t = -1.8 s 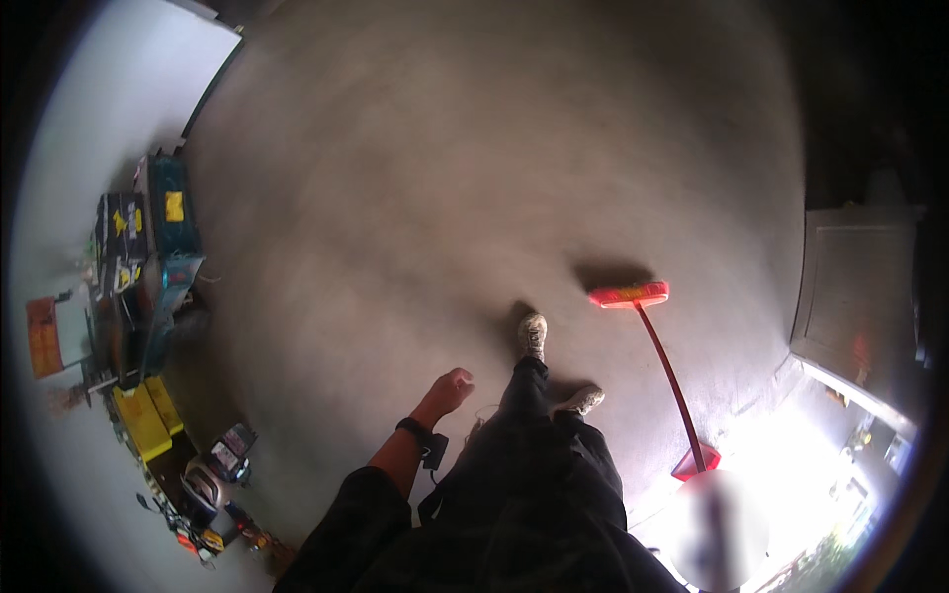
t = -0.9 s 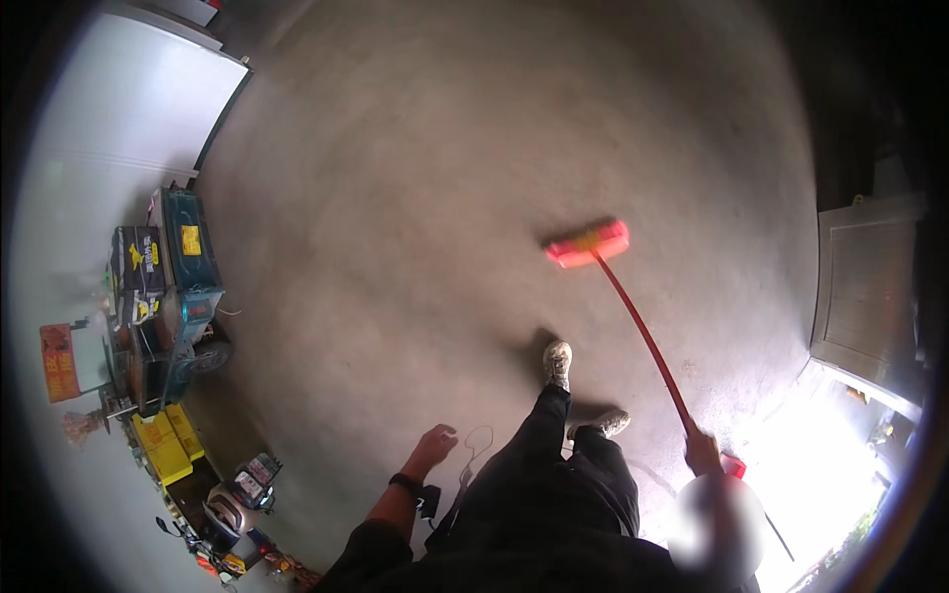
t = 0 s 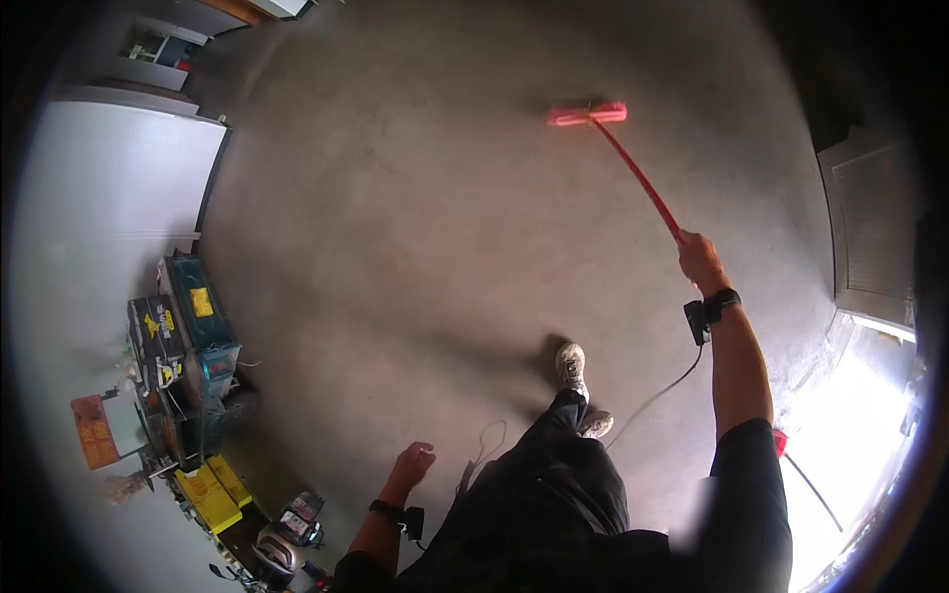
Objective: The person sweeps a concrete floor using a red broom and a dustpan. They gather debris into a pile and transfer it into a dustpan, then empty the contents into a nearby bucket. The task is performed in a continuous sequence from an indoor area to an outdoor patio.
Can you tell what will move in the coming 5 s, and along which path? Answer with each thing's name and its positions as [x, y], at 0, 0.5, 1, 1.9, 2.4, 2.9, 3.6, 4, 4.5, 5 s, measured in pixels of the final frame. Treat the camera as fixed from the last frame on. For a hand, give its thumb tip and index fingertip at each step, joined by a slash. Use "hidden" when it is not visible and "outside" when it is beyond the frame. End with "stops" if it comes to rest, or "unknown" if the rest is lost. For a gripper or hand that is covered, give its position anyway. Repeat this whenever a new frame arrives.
red broom: [590, 116] [668, 289] [792, 381] [790, 431] [763, 494] [733, 551] [729, 542] [767, 524] [842, 470] [805, 449]
red long-handled dustpan: [780, 442] [780, 442] [780, 442] [780, 442] [780, 442] [780, 442] [780, 442] [768, 458] [769, 420] [716, 377]
left hand: [432, 456]/[429, 451] [473, 420]/[470, 413] [489, 410]/[489, 400] [648, 371]/[648, 360] [717, 394]/[719, 383] [793, 471]/[795, 463] [827, 524]/[839, 512] [825, 525]/[826, 518] [856, 503]/[846, 501] [851, 471]/[831, 480]
right hand: [681, 245]/[679, 243] [723, 503]/[722, 487] [720, 527]/[724, 520] [672, 543]/[682, 531] [626, 568]/[635, 561] [647, 585]/[651, 582] outside/[654, 586] [672, 588]/[677, 580] [786, 517]/[788, 512] [720, 568]/[728, 557]

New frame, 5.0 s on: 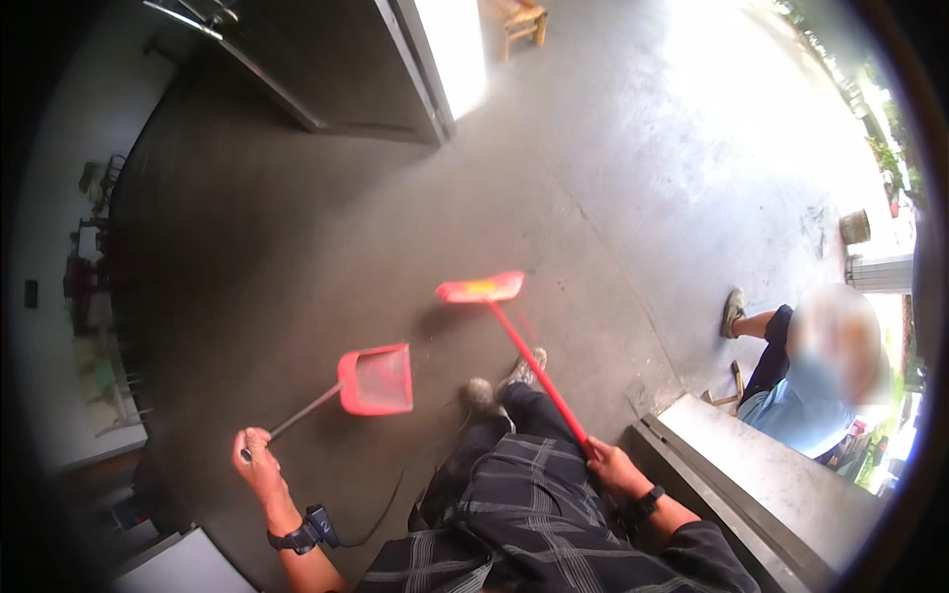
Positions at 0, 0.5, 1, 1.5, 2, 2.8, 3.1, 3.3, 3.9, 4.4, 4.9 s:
red broom: [485, 291] [628, 182] [677, 118] [582, 118] [577, 58] [529, 54] [509, 44] [517, 73] [531, 78] [537, 85] [527, 132]
red long-handled dustpan: [375, 381] [397, 380] [467, 299] [495, 253] [475, 275] [474, 281] [473, 279] [475, 280] [474, 282] [474, 290] [471, 301]
left hand: [244, 426]/[263, 441] [222, 406]/[241, 422] [282, 312]/[297, 335] [350, 251]/[367, 265] [392, 260]/[405, 271] [430, 286]/[433, 288] [450, 282]/[450, 285] [444, 282]/[446, 287] [444, 294]/[440, 297] [429, 315]/[434, 317] [378, 343]/[388, 348]
right hand: [589, 459]/[590, 437] [648, 336]/[652, 321] [669, 190]/[670, 188] [654, 267]/[650, 248] [642, 164]/[636, 162] [633, 170]/[626, 161] [585, 106]/[582, 107] [620, 174]/[610, 158] [653, 179]/[649, 175] [641, 187]/[630, 165] [689, 244]/[676, 225]

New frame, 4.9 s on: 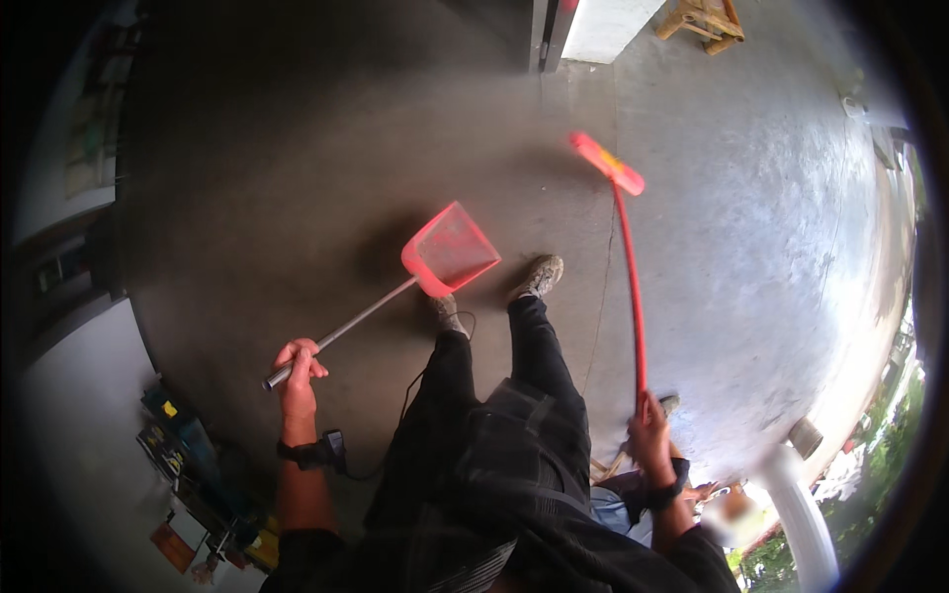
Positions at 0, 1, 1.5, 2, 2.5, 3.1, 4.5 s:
red broom: [609, 166] [610, 254] [539, 328] [642, 421] [604, 401] [665, 451] [555, 313]
red long-handled dustpan: [448, 251] [427, 297] [418, 329] [457, 325] [461, 384] [534, 378] [402, 318]
left hand: [302, 348]/[311, 352] [282, 326]/[291, 331] [279, 308]/[283, 319] [272, 316]/[274, 328] [336, 349]/[328, 356] [428, 411]/[413, 415] [287, 359]/[291, 368]
right hand: [634, 419]/[645, 390] [568, 431]/[578, 411] [473, 478]/[489, 460] [541, 476]/[549, 470] [465, 486]/[486, 480] [570, 498]/[583, 494] [482, 454]/[503, 435]

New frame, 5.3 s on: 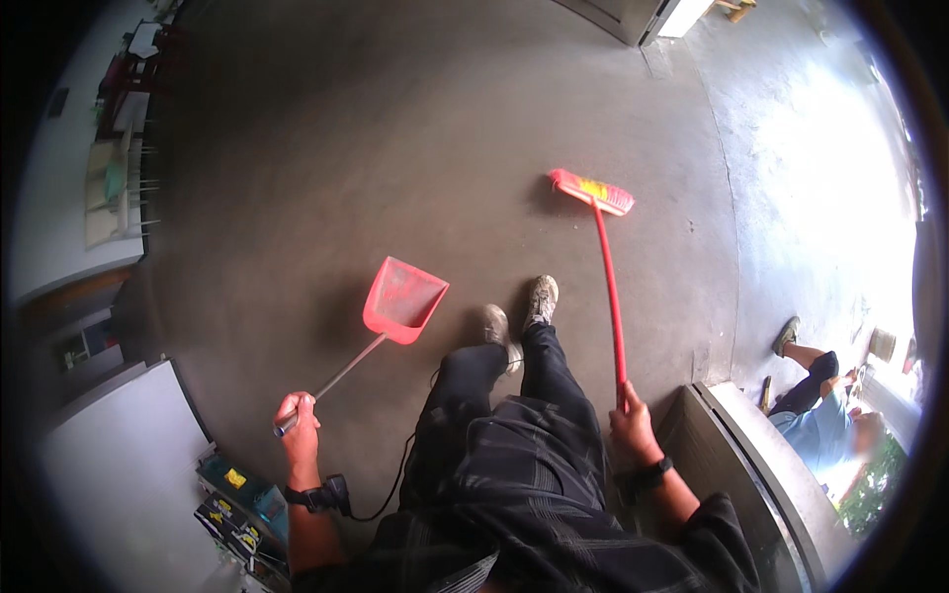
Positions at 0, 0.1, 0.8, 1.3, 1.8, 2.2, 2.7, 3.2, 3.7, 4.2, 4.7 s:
red broom: [593, 194] [568, 207] [494, 215] [381, 200] [450, 229] [417, 230] [491, 237] [535, 120] [529, 217] [574, 231] [416, 256]
red long-handled dustpan: [403, 301] [404, 303] [364, 298] [337, 319] [335, 332] [335, 323] [354, 309] [395, 289] [417, 273] [404, 290] [382, 295]
left hand: [304, 397]/[311, 404] [301, 396]/[308, 401] [293, 373]/[299, 378] [285, 385]/[289, 390] [280, 392]/[284, 400] [276, 386]/[279, 394] [281, 371]/[284, 379] [322, 348]/[323, 353] [363, 323]/[354, 330] [373, 310]/[362, 313] [382, 304]/[369, 306]
right hand: [617, 412]/[626, 379] [612, 432]/[621, 399] [583, 421]/[584, 394] [520, 353]/[511, 327] [613, 403]/[607, 378] [603, 395]/[594, 372] [671, 389]/[659, 364] [638, 307]/[637, 291] [621, 435]/[624, 405] [559, 433]/[582, 405] [453, 507]/[475, 478]

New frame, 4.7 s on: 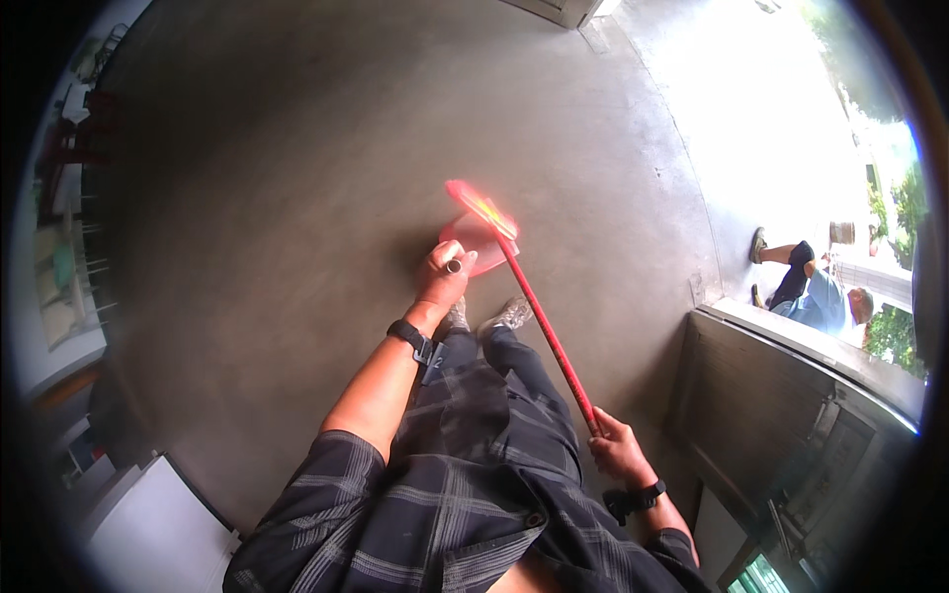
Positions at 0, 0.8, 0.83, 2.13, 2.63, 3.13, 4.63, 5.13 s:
red broom: [486, 213] [482, 219] [501, 210] [522, 183] [513, 194] [454, 216] [425, 216] [419, 208]
red long-handled dustpan: [474, 246] [465, 246] [468, 241] [452, 239] [449, 238] [448, 245] [422, 248] [414, 245]
left hand: [475, 256]/[461, 262] [438, 261]/[426, 271] [437, 262]/[426, 271] [380, 274]/[376, 287] [365, 281]/[362, 293] [358, 280]/[361, 284] [345, 295]/[350, 299] [345, 292]/[349, 299]
right hand: [592, 443]/[596, 409] [594, 443]/[597, 409] [597, 438]/[601, 405] [580, 361]/[578, 338] [589, 410]/[592, 379] [570, 440]/[569, 411] [595, 384]/[586, 357] [578, 362]/[566, 335]

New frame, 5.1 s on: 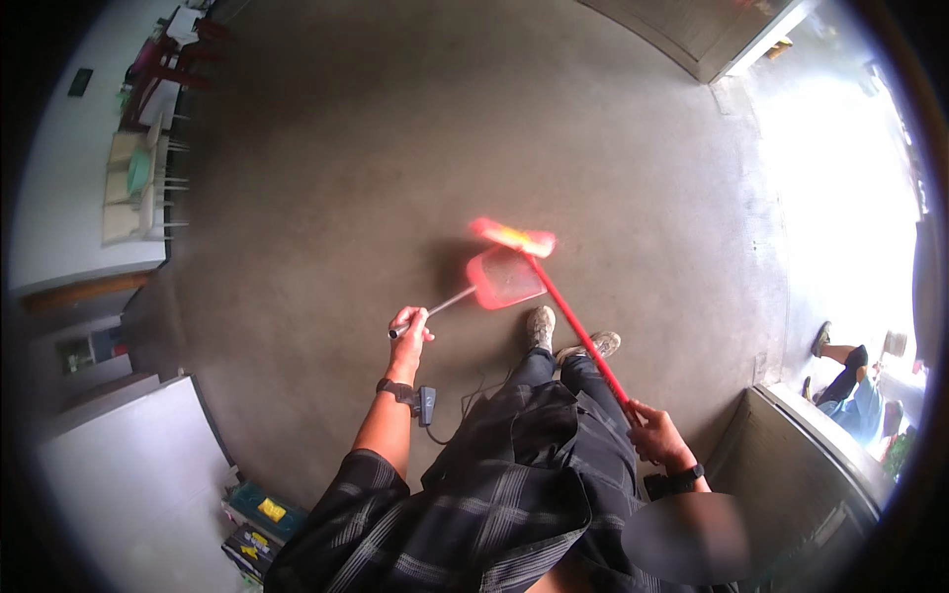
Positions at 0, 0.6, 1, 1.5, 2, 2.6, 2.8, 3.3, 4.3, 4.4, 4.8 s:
red broom: [516, 240] [738, 237] [811, 305] [814, 293] [830, 244] [868, 218] [869, 223] [874, 243] [894, 274] [894, 277] [897, 284]
red long-handled dustpan: [503, 277] [567, 315] [673, 311] [762, 243] [807, 178] [825, 134] [840, 133] [866, 142] [896, 199] [898, 204] [908, 232]
left hand: [422, 309]/[424, 317] [415, 280]/[419, 302] [570, 323]/[562, 348] [730, 193]/[723, 210] [787, 105]/[782, 120] [812, 64]/[809, 75] [829, 66]/[826, 73] [863, 84]/[860, 87] unknown
right hand: [632, 435]/[629, 404] [686, 447]/[698, 418] [754, 430]/[759, 411] [766, 397]/[769, 383] [798, 351]/[800, 339] [855, 285]/[854, 281] [858, 272]/[855, 271] [862, 254]/[860, 256] [890, 266]/[887, 270] [892, 267]/[888, 270] [902, 278]/[900, 279]

